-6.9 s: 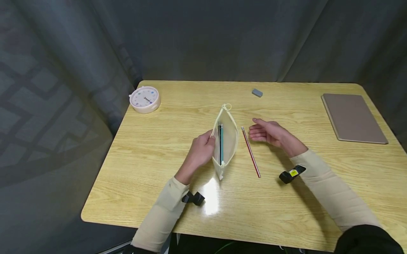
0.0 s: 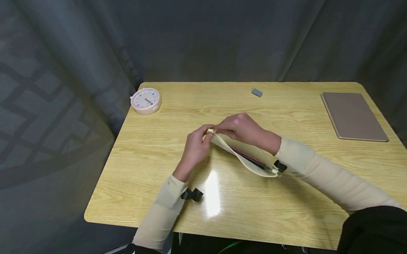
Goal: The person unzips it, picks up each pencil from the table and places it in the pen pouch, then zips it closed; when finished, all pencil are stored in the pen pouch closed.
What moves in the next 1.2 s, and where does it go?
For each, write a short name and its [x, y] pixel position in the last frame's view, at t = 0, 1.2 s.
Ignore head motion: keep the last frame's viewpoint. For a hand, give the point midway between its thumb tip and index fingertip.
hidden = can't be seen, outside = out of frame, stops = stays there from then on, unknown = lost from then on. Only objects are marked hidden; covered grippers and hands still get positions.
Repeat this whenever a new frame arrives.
cream zippered pen pouch: [245, 155] [225, 143]
left hand: [217, 130] [195, 135]
right hand: [220, 131] [263, 130]

